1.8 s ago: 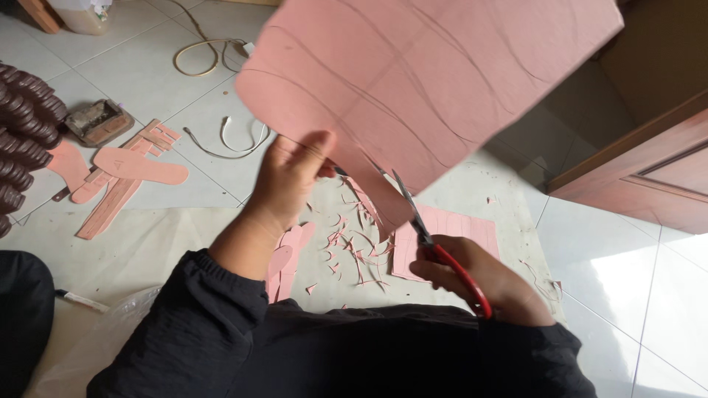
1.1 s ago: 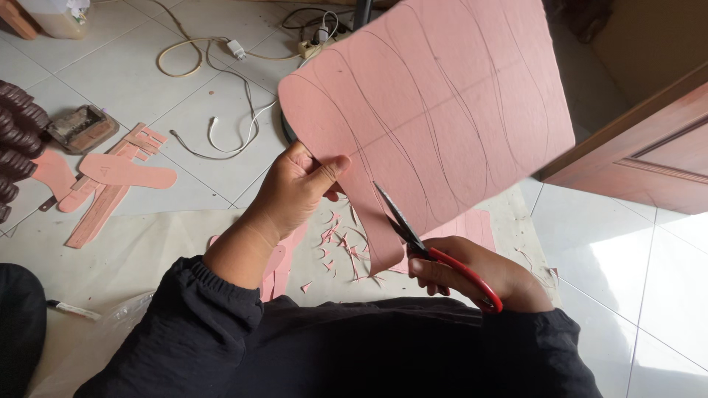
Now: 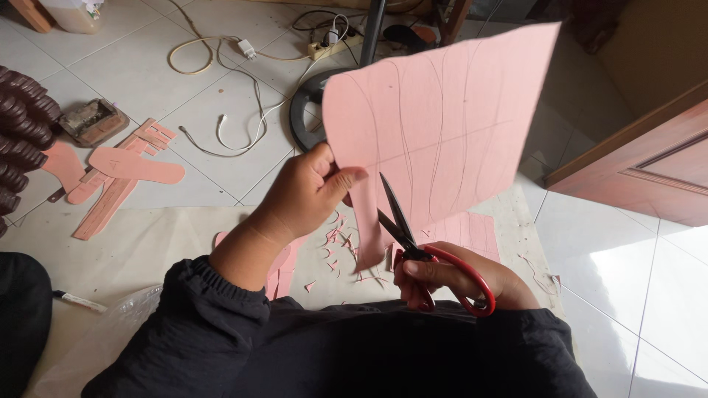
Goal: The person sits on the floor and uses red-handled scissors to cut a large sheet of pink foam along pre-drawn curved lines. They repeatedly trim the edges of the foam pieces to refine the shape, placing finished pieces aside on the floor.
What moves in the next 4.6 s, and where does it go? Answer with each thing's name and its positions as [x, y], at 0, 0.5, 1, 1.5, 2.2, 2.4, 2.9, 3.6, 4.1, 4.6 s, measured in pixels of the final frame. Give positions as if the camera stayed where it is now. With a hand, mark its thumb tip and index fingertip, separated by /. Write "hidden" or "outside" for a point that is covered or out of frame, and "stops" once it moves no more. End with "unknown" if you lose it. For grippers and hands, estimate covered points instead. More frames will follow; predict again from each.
red-handled scissors: [414, 252] [412, 241] [413, 232] [447, 228] [505, 217] [499, 211] [495, 203] [464, 156] [483, 171] [489, 210]
large pink foam sheet with drawn outlines: [440, 138] [428, 134] [446, 115] [520, 113] [625, 75] [633, 59] [616, 34] outside outside [641, 27]
pink foam insole cutout: hidden hidden hidden hidden hidden hidden hidden [466, 128] [452, 116] [475, 171]
left hand: [362, 174]/[353, 170] [352, 163]/[354, 165] [360, 165]/[358, 173] [409, 175]/[409, 185] [466, 151]/[462, 147] [471, 142]/[465, 140] [468, 120]/[456, 131] [450, 91]/[454, 105] [421, 8]/[415, 36] [459, 85]/[451, 91]
right hand: [405, 264]/[403, 285] [405, 261]/[407, 270] [413, 246]/[412, 232] [426, 259]/[421, 263] [482, 234]/[460, 221] [472, 237]/[478, 238] [466, 230]/[468, 231] [456, 210]/[463, 226] [458, 215]/[447, 197] [467, 234]/[463, 232]

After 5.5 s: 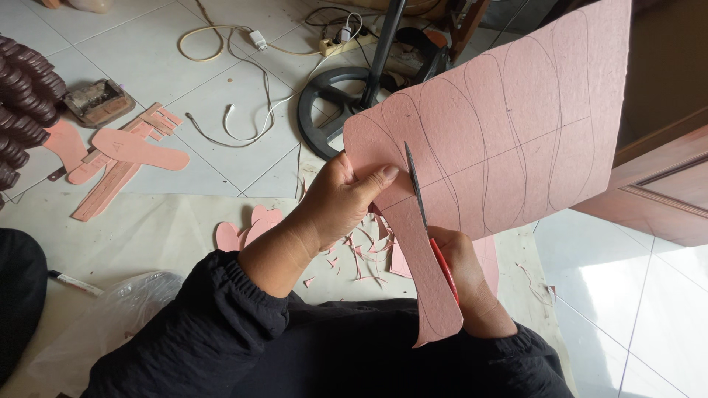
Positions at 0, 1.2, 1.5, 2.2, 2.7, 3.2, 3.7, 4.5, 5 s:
red-handled scissors: [428, 232] [445, 235] [447, 234] [480, 258] [469, 260] [469, 257] [475, 259] [473, 254] [474, 252]
large pink foam sheet with drawn outlines: [498, 142] [556, 161] [558, 158] [567, 221] [559, 228] [558, 224] [556, 228] [569, 230] [569, 231]
pink foam insole cutout: [405, 219] [424, 236] [426, 235] [453, 262] [446, 263] [448, 264] [451, 271] stops
left hand: [392, 167]/[397, 164] [420, 182]/[425, 175] [422, 180]/[426, 176] [458, 201]/[445, 188] [454, 205]/[448, 200] [452, 205]/[446, 193] [455, 218]/[443, 216] [456, 213]/[454, 207] [454, 216]/[451, 208]
right hand: [407, 249]/[411, 251] [436, 243]/[437, 251] [435, 242]/[438, 252] [470, 277]/[468, 292] [460, 273]/[454, 293] [461, 275]/[464, 291] [468, 276]/[464, 290] [463, 270]/[463, 284] [468, 271]/[465, 282]

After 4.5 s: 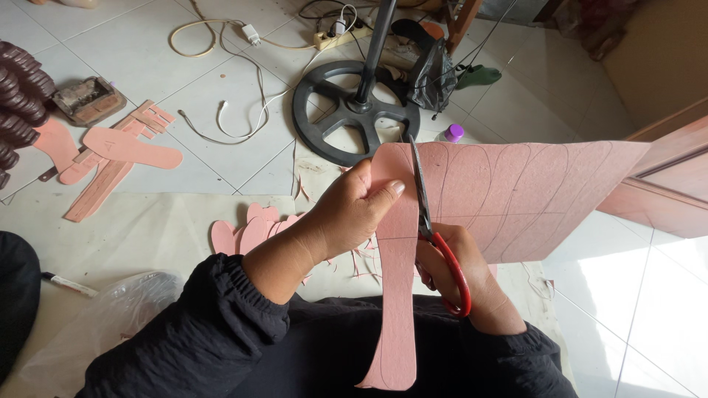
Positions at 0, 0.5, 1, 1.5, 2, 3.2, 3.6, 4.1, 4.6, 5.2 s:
red-handled scissors: [428, 231] [430, 230] [429, 232] [429, 232] [431, 232] [424, 233] [424, 232] [438, 223] [449, 218] [485, 215]
large pink foam sheet with drawn outlines: [518, 199] [520, 202] [486, 205] [485, 201] [475, 209] [380, 187] [385, 251] [385, 207] stops
pink foam insole cutout: [397, 245] [397, 248] [394, 260] [392, 260] [392, 270] [363, 278] [350, 275] [363, 214] [366, 185] [405, 215]
left hand: [400, 185]/[403, 180] [400, 188]/[402, 182] [407, 207]/[412, 199] [406, 205]/[411, 202] [408, 217]/[415, 211] [392, 235]/[404, 221] [388, 231]/[402, 213] [352, 161]/[354, 161] [334, 151]/[343, 149] [398, 220]/[397, 218]
right hand: [417, 247]/[418, 262] [423, 249]/[422, 260] [421, 250]/[415, 260] [417, 247]/[415, 258] [417, 249]/[411, 256] [415, 255]/[417, 259] [413, 250]/[419, 258] [409, 233]/[404, 238] [423, 234]/[419, 229] [453, 218]/[448, 213]

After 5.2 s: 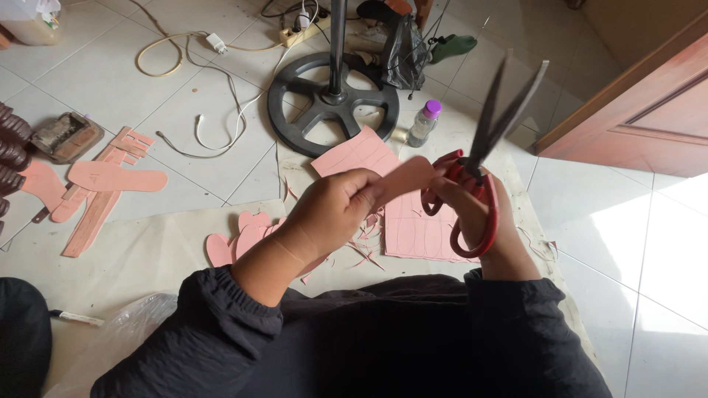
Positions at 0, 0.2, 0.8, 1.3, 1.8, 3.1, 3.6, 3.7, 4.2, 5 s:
red-handled scissors: [472, 171] [473, 173] [491, 166] [438, 185] [448, 179] [408, 234] [408, 235] [408, 235] [409, 228] [407, 224]
pink foam insole cutout: [387, 186] [386, 189] [383, 164] [336, 121] [400, 90] [437, 96] [434, 96] [432, 97] [426, 88] [401, 77]
left hand: [380, 191]/[380, 191] [378, 190]/[380, 190] [388, 182]/[368, 174] [374, 168]/[387, 168] [380, 201]/[375, 210] [384, 210]/[386, 215] [384, 212]/[389, 217] [382, 211]/[387, 215] [375, 201]/[385, 204] [383, 194]/[392, 203]
right hand: [439, 180]/[433, 176] [438, 180]/[432, 183] [454, 169]/[444, 171] [407, 199]/[394, 197] [410, 192]/[400, 195] [388, 263]/[397, 256] [388, 263]/[396, 258] [390, 256]/[397, 258] [393, 240]/[418, 262] [388, 234]/[400, 257]

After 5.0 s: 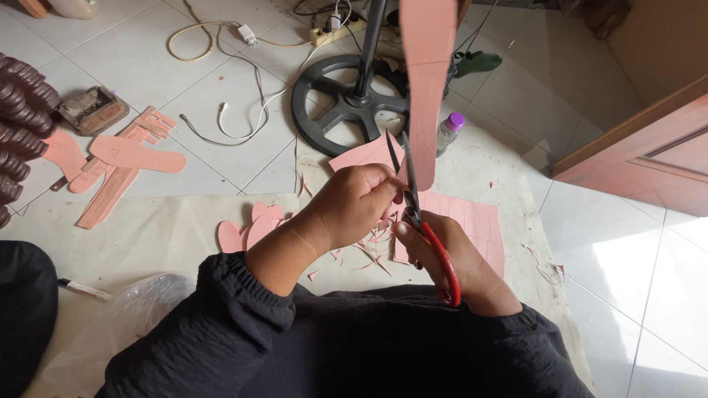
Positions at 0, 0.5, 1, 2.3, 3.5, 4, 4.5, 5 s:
red-handled scissors: [416, 216] [421, 193] [429, 158] [427, 168] [432, 182] stops
pink foam insole cutout: [427, 69] [422, 51] outside outside [415, 28] [400, 41] [398, 38] [409, 33]
left hand: [396, 182]/[403, 194] [401, 165]/[408, 176] [412, 121]/[413, 144] [409, 127]/[416, 140] [414, 144]/[417, 151] [421, 152]/[421, 161] [414, 146]/[411, 157] [415, 147]/[414, 155]
right hand: [396, 223]/[405, 249] [403, 200]/[418, 227] [411, 175]/[420, 194] [409, 183]/[418, 208] [413, 201]/[417, 214] [412, 201]/[420, 218] [415, 199]/[429, 215] [417, 199]/[422, 213]

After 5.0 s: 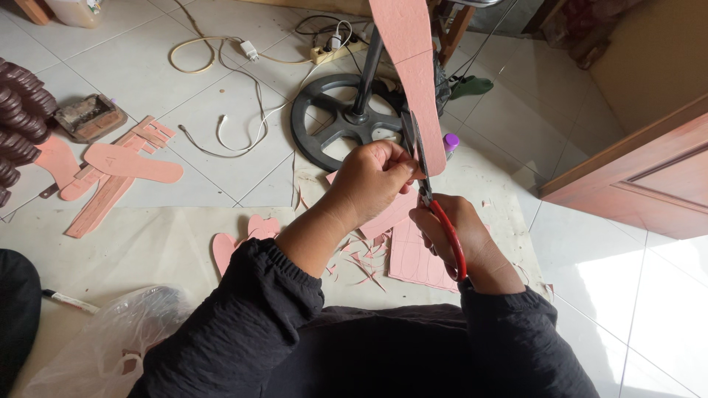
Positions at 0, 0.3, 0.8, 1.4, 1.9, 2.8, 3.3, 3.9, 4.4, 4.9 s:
red-handled scissors: [428, 197] [429, 199] [431, 198] [429, 195] [417, 198] [448, 183] [447, 187] [405, 179] [380, 173] [380, 191]
pink foam insole cutout: [413, 62] [409, 68] [406, 67] [393, 62] [368, 63] [362, 117] [396, 201] [404, 234] [386, 227] [389, 235]
left hand: [415, 164]/[414, 172] [415, 168]/[416, 175] [416, 167]/[417, 174] [414, 165]/[416, 172] [368, 117]/[381, 108] [372, 141]/[365, 140] [407, 193]/[403, 172] [381, 174]/[380, 172] [365, 176]/[363, 170] [366, 191]/[362, 186]
right hand: [415, 214]/[419, 227] [415, 218]/[416, 230] [418, 215]/[422, 230] [417, 208]/[424, 222] [406, 215]/[413, 231] [410, 194]/[406, 193] [419, 204]/[421, 194] [387, 228]/[383, 231] [371, 227]/[373, 228] [374, 238]/[378, 239]

